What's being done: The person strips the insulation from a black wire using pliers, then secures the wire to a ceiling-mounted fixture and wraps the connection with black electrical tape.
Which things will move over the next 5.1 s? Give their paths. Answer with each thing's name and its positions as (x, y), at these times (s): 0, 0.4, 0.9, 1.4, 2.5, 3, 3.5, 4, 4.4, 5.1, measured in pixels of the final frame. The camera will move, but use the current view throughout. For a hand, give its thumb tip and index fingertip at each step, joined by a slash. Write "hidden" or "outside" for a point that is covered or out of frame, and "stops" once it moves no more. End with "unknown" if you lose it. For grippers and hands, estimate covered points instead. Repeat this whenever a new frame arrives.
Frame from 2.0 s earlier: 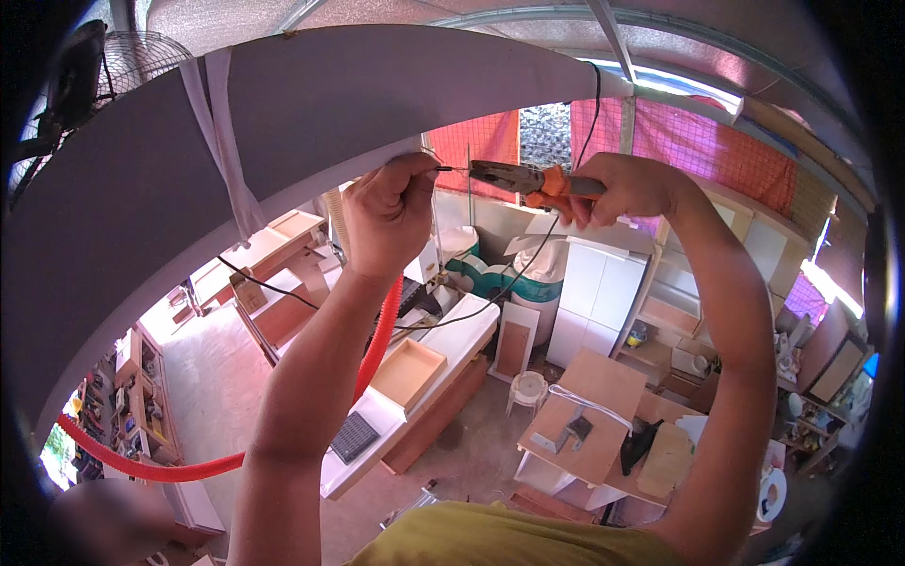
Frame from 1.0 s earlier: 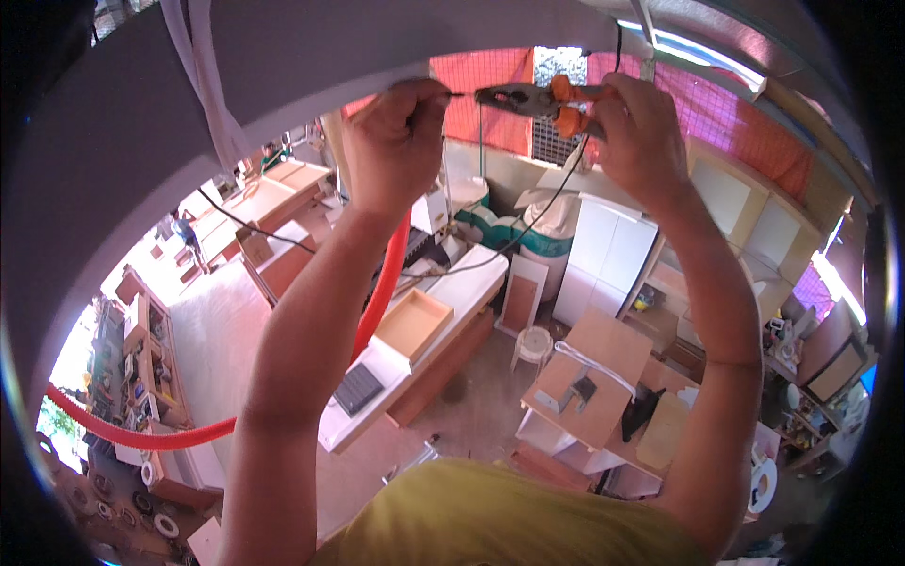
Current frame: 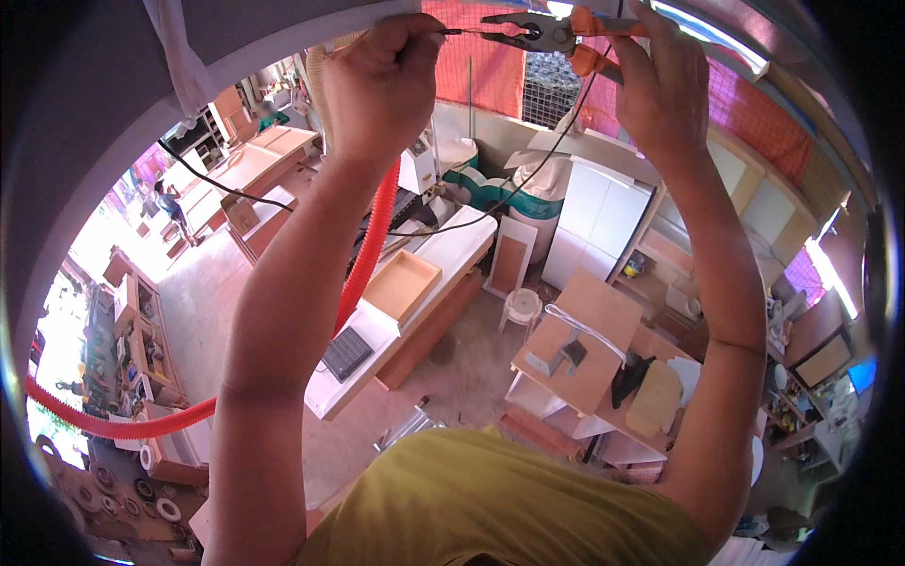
orange-handled pliers: (574, 37) (569, 38) (555, 74) (577, 41) (567, 72) (594, 46) (578, 40) (575, 40) (568, 85) (611, 57)
black wire with stripped end: (451, 31) (451, 30) (451, 36) (460, 33) (468, 39) (464, 37) (464, 35) (465, 35) (463, 41) (472, 43)
left hand: (428, 37)/(434, 28) (431, 37)/(437, 28) (431, 37)/(435, 28) (440, 37)/(443, 32) (444, 41)/(451, 36) (445, 38)/(447, 31) (445, 38)/(447, 31) (445, 40)/(448, 35) (441, 41)/(444, 35) (449, 45)/(455, 42)
right hand: (614, 64)/(628, 43) (625, 61)/(610, 31) (607, 124)/(585, 98) (642, 82)/(618, 36) (628, 119)/(610, 119) (641, 67)/(634, 35) (631, 53)/(623, 32) (628, 53)/(622, 44) (631, 135)/(614, 125) (649, 81)/(645, 54)

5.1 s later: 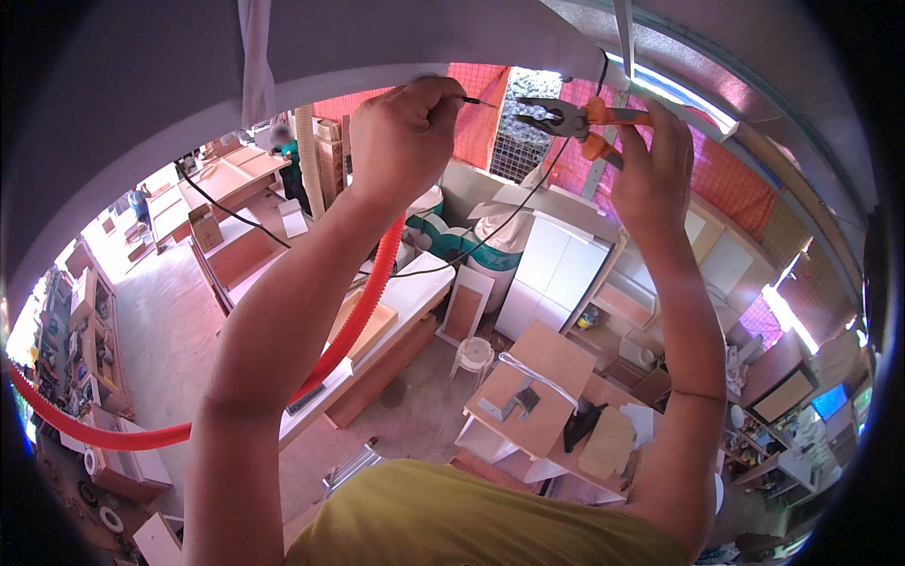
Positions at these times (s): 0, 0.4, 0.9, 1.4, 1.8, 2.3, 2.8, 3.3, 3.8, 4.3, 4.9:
orange-handled pliers: (588, 123) (558, 118) (555, 125) (590, 115) (569, 111) (559, 110) (545, 145) (595, 122) (567, 120) (562, 118) (555, 136)
right hand: (619, 146)/(619, 122) (594, 135)/(595, 116) (589, 154)/(588, 144) (630, 156)/(616, 129) (614, 127)/(609, 103) (599, 126)/(597, 106) (600, 192)/(590, 186) (620, 151)/(622, 130) (602, 135)/(608, 118) (598, 135)/(601, 123) (608, 193)/(589, 188)

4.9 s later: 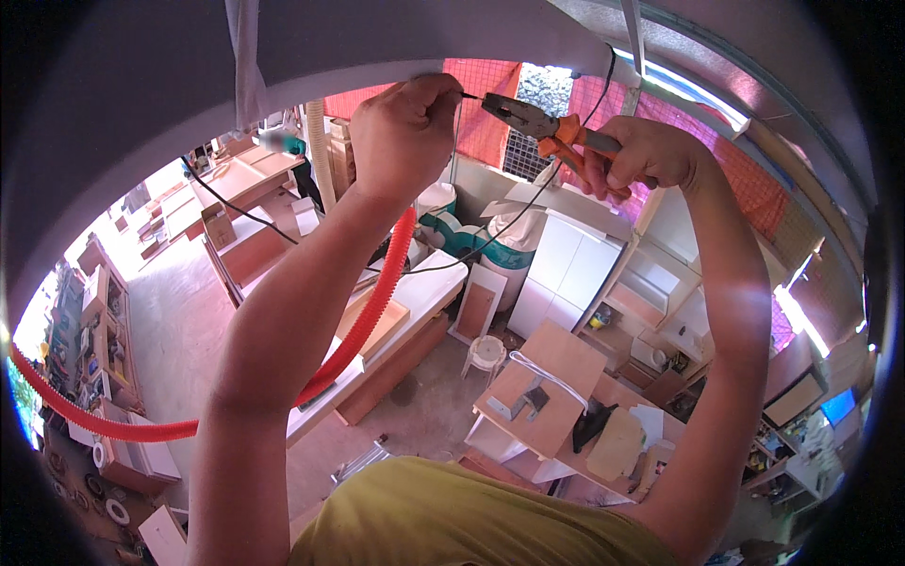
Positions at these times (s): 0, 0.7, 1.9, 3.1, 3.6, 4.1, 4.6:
orange-handled pliers: (557, 133) (565, 113) (555, 126) (571, 115) (572, 116) (562, 126) (588, 116)
right hand: (611, 190)/(592, 185) (603, 118)/(604, 106) (600, 166)/(593, 156) (600, 122)/(602, 112) (600, 122)/(603, 112) (608, 168)/(592, 155) (623, 147)/(612, 126)

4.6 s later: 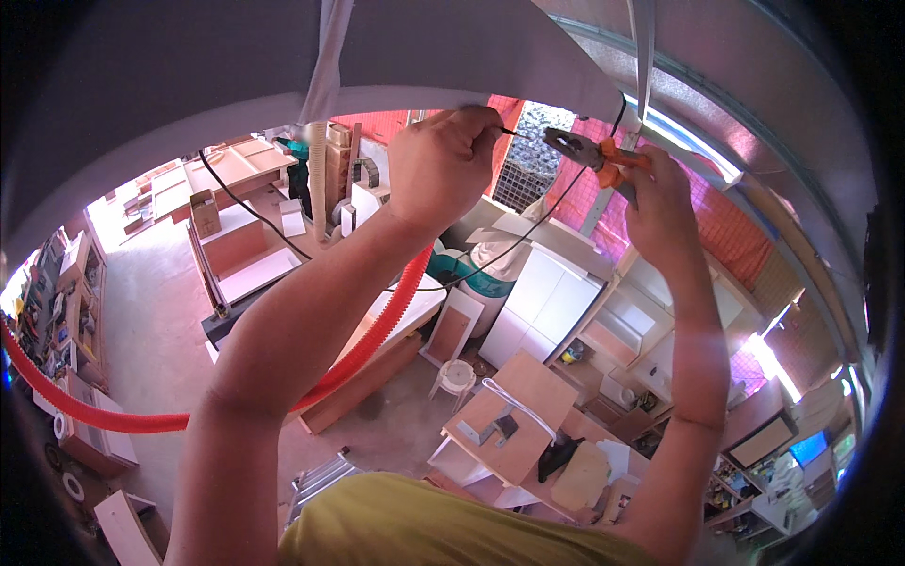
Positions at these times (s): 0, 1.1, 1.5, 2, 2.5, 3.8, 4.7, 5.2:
orange-handled pliers: (602, 158) (591, 160) (584, 158) (587, 155) (603, 149) (353, 448) (326, 479) (510, 417)
black wire with stripped end: (508, 132) (507, 139) (505, 130) (482, 127) (460, 135) stops
left hand: (489, 129)/(494, 126) (488, 136)/(492, 134) (490, 129)/(490, 122) (470, 212)/(471, 179) outside/(417, 548) (338, 524)/(343, 527) (273, 545)/(255, 527) unknown
right hand: (632, 192)/(624, 171) (622, 174)/(625, 164) (617, 194)/(613, 175) (624, 181)/(625, 170) (630, 179)/(627, 156) (352, 446)/(352, 453) (356, 488)/(318, 474) (515, 395)/(492, 375)

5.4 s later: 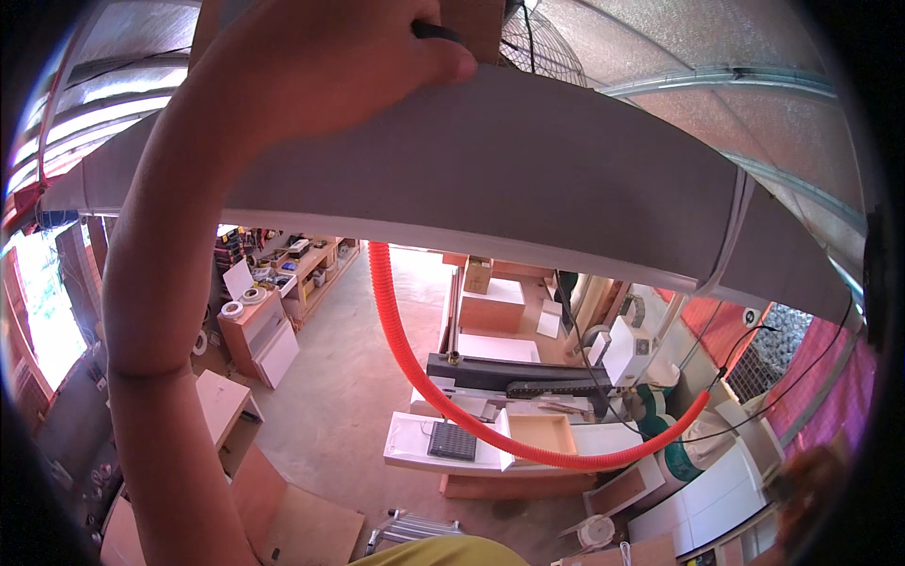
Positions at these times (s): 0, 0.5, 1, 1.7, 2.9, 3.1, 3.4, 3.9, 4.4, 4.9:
orange-handled pliers: (792, 484) (596, 17) (565, 15) (494, 18) hidden hidden hidden hidden hidden hidden
black electrical tape roll: (437, 33) (93, 341) (409, 460) (422, 481) (439, 475) (437, 475) (443, 476) (473, 451) (541, 484) (551, 515)
left hand: (473, 68)/(440, 31) (126, 431)/(102, 296) (414, 489)/(402, 465) (426, 491)/(421, 481) (446, 486)/(438, 480) (444, 485)/(437, 481) (450, 485)/(445, 480) (457, 454)/(471, 451) (525, 467)/(540, 476) (539, 495)/(546, 507)
right hand: (774, 469)/(780, 440) (662, 63)/(648, 27) (463, 88)/(507, 74) outside (426, 115)/(425, 139) (475, 223)/(475, 236) (547, 336)/(545, 338) (713, 482)/(716, 474) (627, 565)/(635, 559) (541, 530)/(561, 518)

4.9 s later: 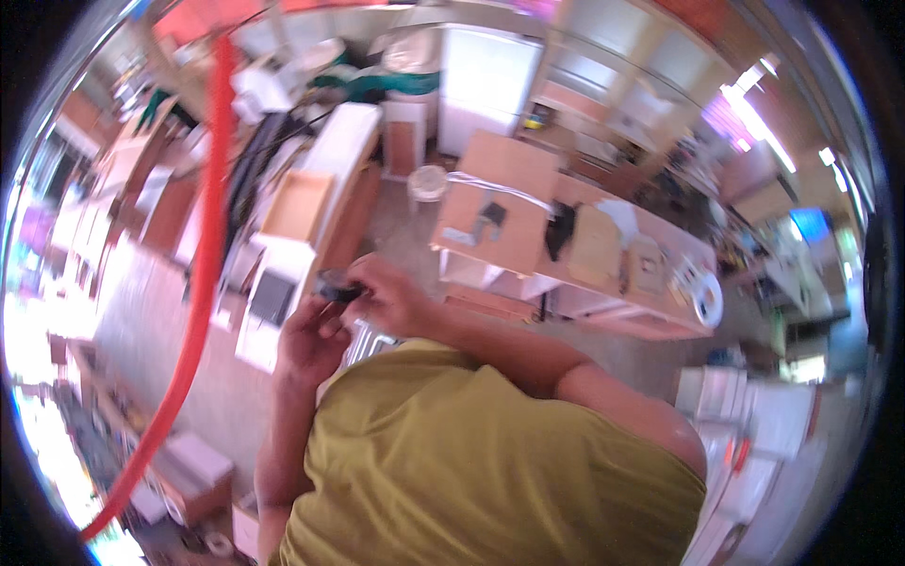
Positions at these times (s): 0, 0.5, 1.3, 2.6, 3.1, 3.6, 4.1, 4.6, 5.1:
black electrical tape roll: (338, 289) (374, 310) (380, 257) outside outside outside outside outside outside
left hand: (307, 292)/(327, 290) (352, 319)/(356, 301) (355, 256)/(349, 252) unknown
right hand: (353, 309)/(345, 284) (369, 298)/(363, 295) (373, 291)/(376, 255) outside outside outside (243, 0)/outside outside outside

